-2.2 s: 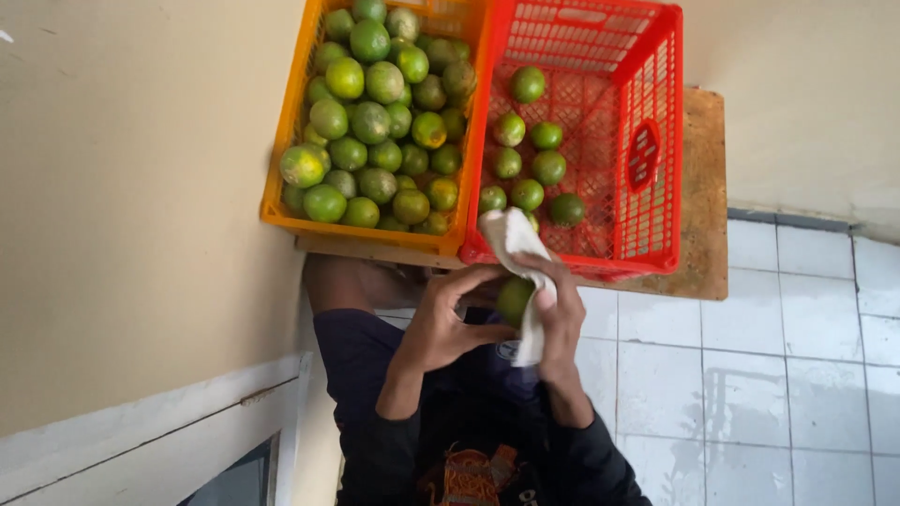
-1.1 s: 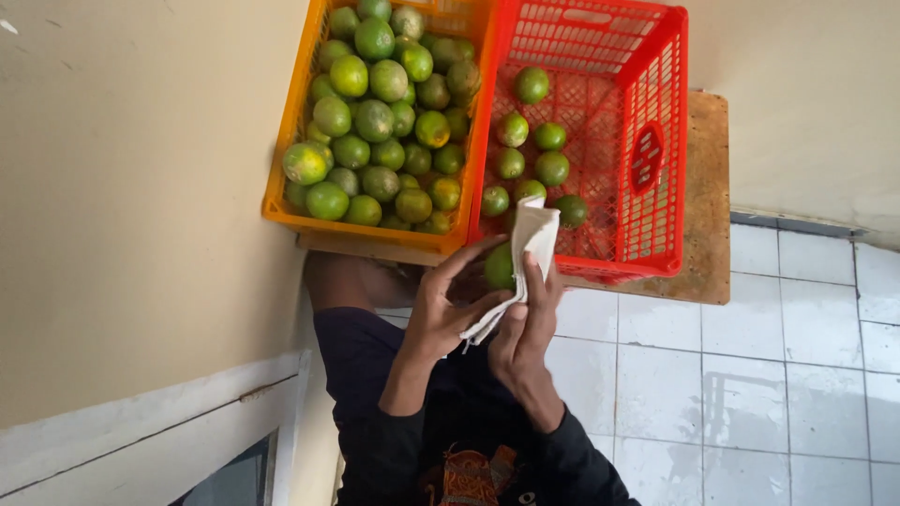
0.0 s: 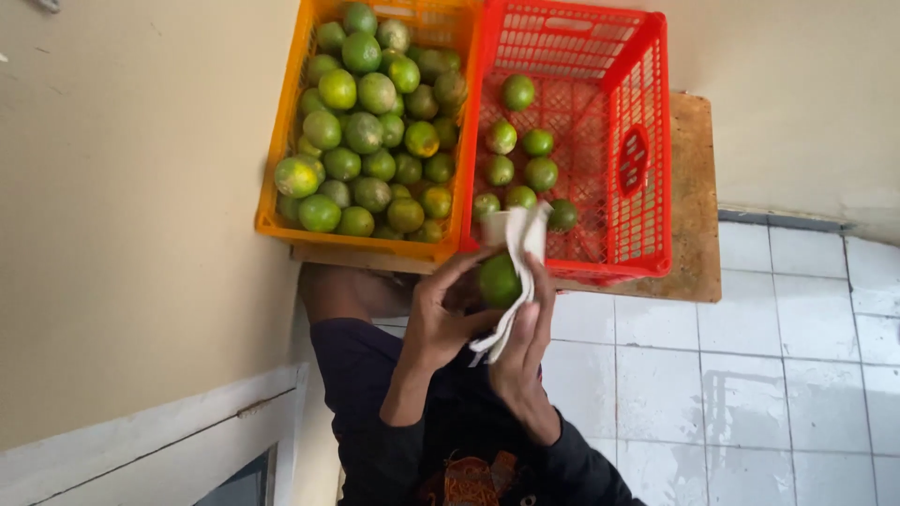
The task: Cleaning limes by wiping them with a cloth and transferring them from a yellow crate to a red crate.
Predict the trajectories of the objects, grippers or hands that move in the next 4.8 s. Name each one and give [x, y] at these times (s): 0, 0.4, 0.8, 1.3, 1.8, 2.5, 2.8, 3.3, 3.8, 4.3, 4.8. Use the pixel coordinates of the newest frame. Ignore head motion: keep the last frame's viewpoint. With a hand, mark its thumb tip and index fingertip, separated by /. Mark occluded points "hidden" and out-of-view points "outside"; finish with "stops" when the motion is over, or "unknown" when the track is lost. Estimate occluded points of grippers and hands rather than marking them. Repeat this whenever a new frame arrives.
green lime: [498, 280] [499, 263] [497, 257] [509, 257] [512, 270] [491, 266] [488, 265] [496, 277] [490, 261] [480, 269] [489, 268]
white cloth: [517, 273] [516, 267] [518, 266] [523, 270] [519, 245] [509, 263] [506, 266] [515, 263] [503, 240] [490, 245] [508, 256]
left hand: [514, 314]/[497, 245] [510, 294]/[488, 238] [507, 286]/[482, 229] [510, 290]/[492, 227] [514, 301]/[513, 241] [505, 294]/[497, 237] [511, 293]/[491, 227] [517, 306]/[502, 245] [507, 287]/[481, 223] [498, 289]/[476, 236] [503, 301]/[483, 241]
right hand: [537, 295]/[519, 250] [537, 281]/[528, 235] [520, 277]/[554, 235] [526, 284]/[549, 236] [553, 251]/[527, 214] [510, 286]/[513, 237] [518, 287]/[519, 240] [513, 297]/[511, 246] [526, 254]/[496, 212] [517, 248]/[476, 218] [530, 271]/[505, 231]

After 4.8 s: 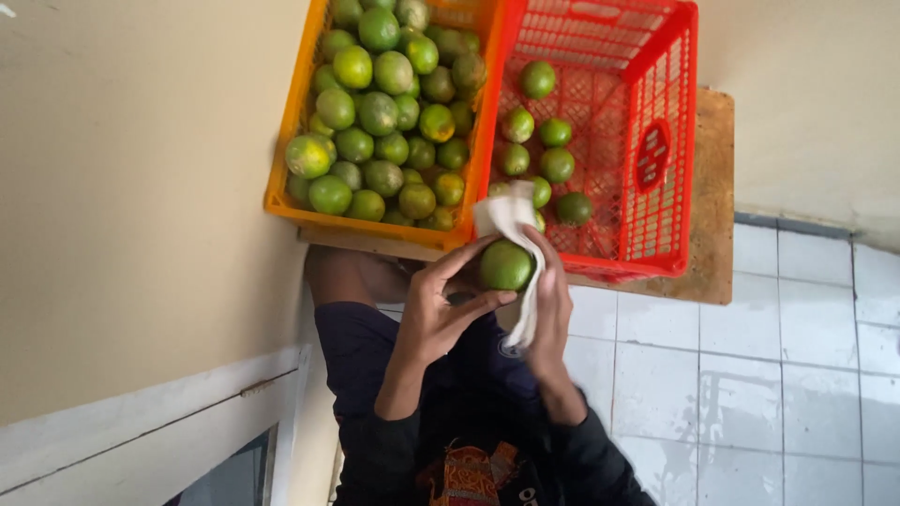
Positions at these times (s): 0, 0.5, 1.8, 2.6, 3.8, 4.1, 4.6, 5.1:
white cloth: [526, 256] [537, 259] [530, 241] [538, 242] [535, 244] [533, 254] [526, 237] [542, 266]
left hand: [518, 302]/[499, 239] [519, 308]/[513, 252] [516, 297]/[495, 244] [531, 314]/[519, 246] [529, 306]/[515, 240] [519, 295]/[507, 251] [528, 295]/[511, 238] [506, 279]/[508, 241]
right hand: [549, 273]/[524, 229] [538, 304]/[530, 259] [558, 266]/[526, 211] [574, 262]/[539, 213] [575, 267]/[536, 215] [548, 287]/[532, 227] [566, 263]/[528, 216] [547, 296]/[553, 248]

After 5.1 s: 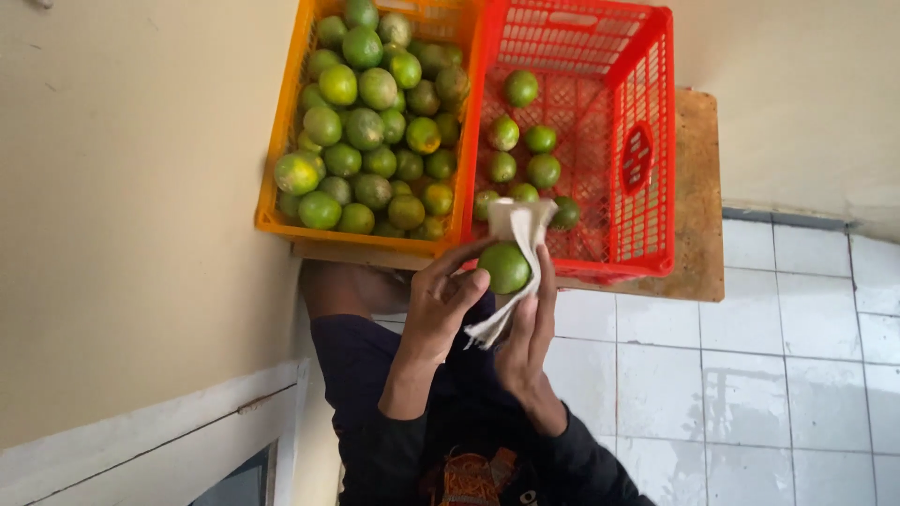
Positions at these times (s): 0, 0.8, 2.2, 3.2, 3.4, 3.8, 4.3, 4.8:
green lime: [503, 268] [502, 264] [516, 277] [509, 283] [507, 275] [501, 270] [485, 259] [490, 279]
white cloth: [523, 264] [519, 251] [507, 236] [524, 243] [494, 234] [495, 232] [507, 253] [513, 257]
left hand: [488, 279]/[489, 241] [513, 294]/[470, 221] [525, 304]/[509, 245] [515, 315]/[500, 253] [517, 308]/[499, 243] [512, 305]/[493, 236] [497, 291]/[472, 244] [502, 311]/[487, 268]
right hand: [530, 293]/[534, 246] [538, 282]/[525, 231] [540, 283]/[535, 228] [541, 299]/[522, 245] [548, 279]/[506, 236] [541, 276]/[507, 232] [509, 293]/[519, 246] [520, 309]/[527, 261]

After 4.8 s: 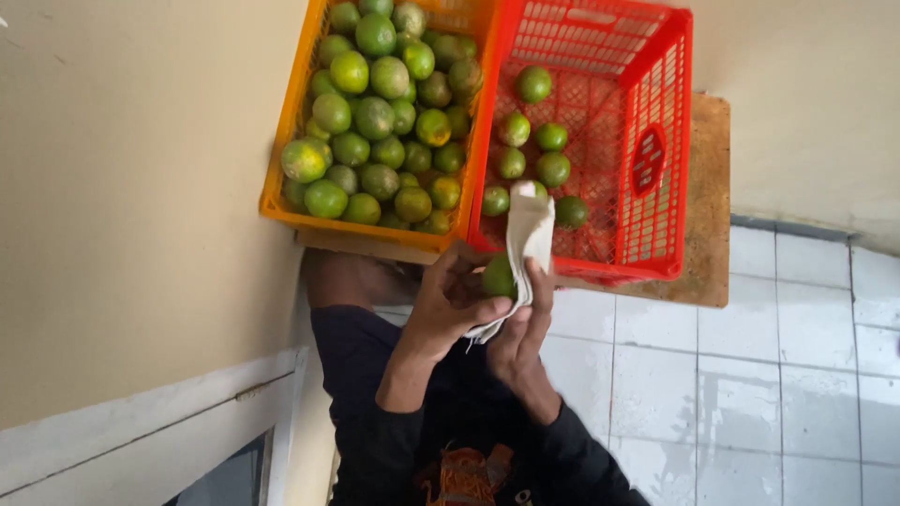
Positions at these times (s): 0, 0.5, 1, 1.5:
green lime: [499, 277] [521, 279] [532, 282] [496, 264]
white cloth: [523, 256] [537, 246] [532, 238] [512, 250]
left hand: [510, 309]/[497, 266] [531, 317]/[518, 248] [536, 316]/[525, 249] [512, 287]/[500, 230]
right hand: [529, 308]/[537, 260] [554, 274]/[550, 226] [574, 243]/[533, 212] [521, 276]/[511, 240]

